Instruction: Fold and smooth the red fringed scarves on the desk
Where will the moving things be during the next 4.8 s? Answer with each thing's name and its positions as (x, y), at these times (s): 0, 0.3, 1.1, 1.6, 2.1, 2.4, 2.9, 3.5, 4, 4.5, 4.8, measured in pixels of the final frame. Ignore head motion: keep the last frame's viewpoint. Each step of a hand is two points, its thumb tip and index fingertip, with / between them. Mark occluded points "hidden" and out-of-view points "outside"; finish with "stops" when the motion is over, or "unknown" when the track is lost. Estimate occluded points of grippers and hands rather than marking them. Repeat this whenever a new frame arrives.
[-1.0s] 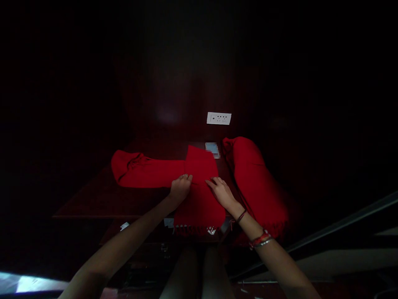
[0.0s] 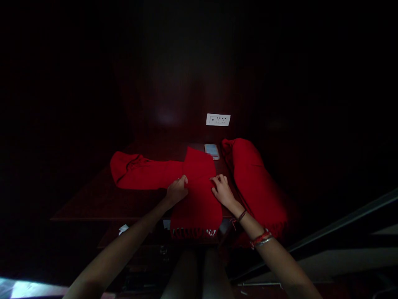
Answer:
left hand: (184, 187)/(186, 183) (187, 183)/(191, 181) (186, 183)/(194, 175) (192, 178)/(193, 169) (194, 173)/(194, 164) (193, 173)/(193, 165) (187, 178)/(193, 173) (188, 177)/(192, 172) (192, 180)/(195, 172) (193, 172)/(193, 164) (192, 168)/(191, 162)
right hand: (214, 186)/(211, 180) (219, 185)/(212, 178) (217, 194)/(209, 187) (203, 180)/(208, 170) (204, 172)/(208, 165) (200, 179)/(202, 170) (191, 195)/(185, 191) (205, 192)/(199, 183) (212, 185)/(213, 173) (206, 173)/(210, 166) (201, 171)/(208, 164)

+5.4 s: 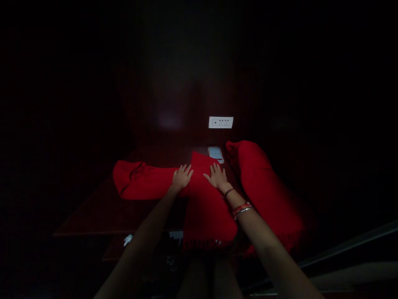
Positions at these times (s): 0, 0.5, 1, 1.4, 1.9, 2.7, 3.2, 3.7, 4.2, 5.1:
left hand: (192, 171)/(190, 165) (184, 180)/(182, 174) (187, 174)/(192, 170) (185, 177)/(192, 172) (191, 187)/(193, 177) (191, 170)/(194, 162) (199, 181)/(196, 171) (197, 192)/(197, 178) (196, 186)/(196, 176) (195, 184)/(196, 173)
right hand: (204, 173)/(210, 166) (203, 186)/(205, 176) (204, 195)/(202, 184) (198, 203)/(186, 199) (218, 200)/(215, 188) (222, 177)/(220, 170) (208, 185)/(210, 175) (212, 188)/(214, 176) (209, 190)/(211, 177) (206, 184)/(209, 171)

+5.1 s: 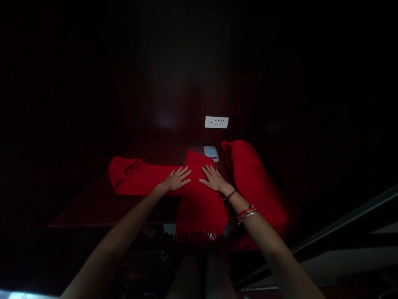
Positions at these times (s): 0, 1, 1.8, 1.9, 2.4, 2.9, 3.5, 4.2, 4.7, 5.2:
red fringed scarf: (195, 185) (194, 187) (186, 182) (187, 182) (183, 182) (195, 182) (194, 182) (193, 182) (191, 185) (197, 184)
left hand: (190, 180)/(191, 170) (188, 192)/(190, 180) (141, 184)/(139, 176) (137, 184)/(133, 177) (113, 168)/(114, 161) (141, 179)/(141, 169) (152, 176)/(151, 168) (100, 181)/(100, 180) unknown
right hand: (201, 181)/(204, 169) (205, 194)/(207, 179) (182, 183)/(185, 173) unknown

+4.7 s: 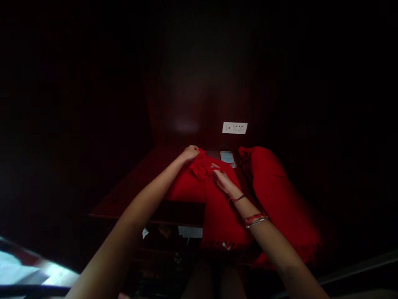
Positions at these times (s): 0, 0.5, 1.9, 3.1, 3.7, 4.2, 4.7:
red fringed scarf: (208, 189) (213, 189) (215, 189) (215, 189) (215, 188) (215, 193) (218, 195)
right hand: (211, 168)/(209, 163) (218, 160)/(219, 154) (217, 168)/(217, 165) (220, 152)/(217, 148) (217, 147)/(218, 144) (218, 189)/(221, 179) (222, 181)/(219, 176)

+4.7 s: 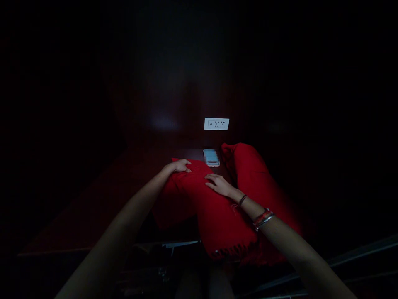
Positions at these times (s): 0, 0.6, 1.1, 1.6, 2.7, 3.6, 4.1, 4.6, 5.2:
right hand: (206, 183)/(202, 177) (203, 166)/(201, 167) (200, 165)/(199, 166) (199, 166)/(198, 166) (206, 172)/(204, 171) (205, 180)/(201, 178) (207, 180)/(205, 179) (246, 190)/(246, 192) (223, 201)/(212, 193)

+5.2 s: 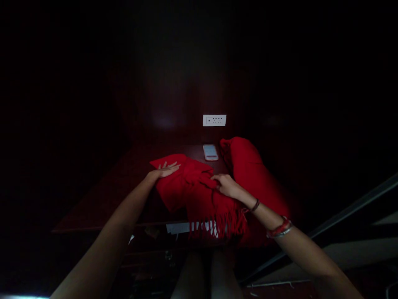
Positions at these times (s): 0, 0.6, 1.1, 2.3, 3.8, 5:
right hand: (219, 188)/(210, 182) (208, 186)/(206, 180) (216, 198)/(210, 193) (197, 174)/(200, 163) (190, 192)/(189, 174) (197, 187)/(190, 173)

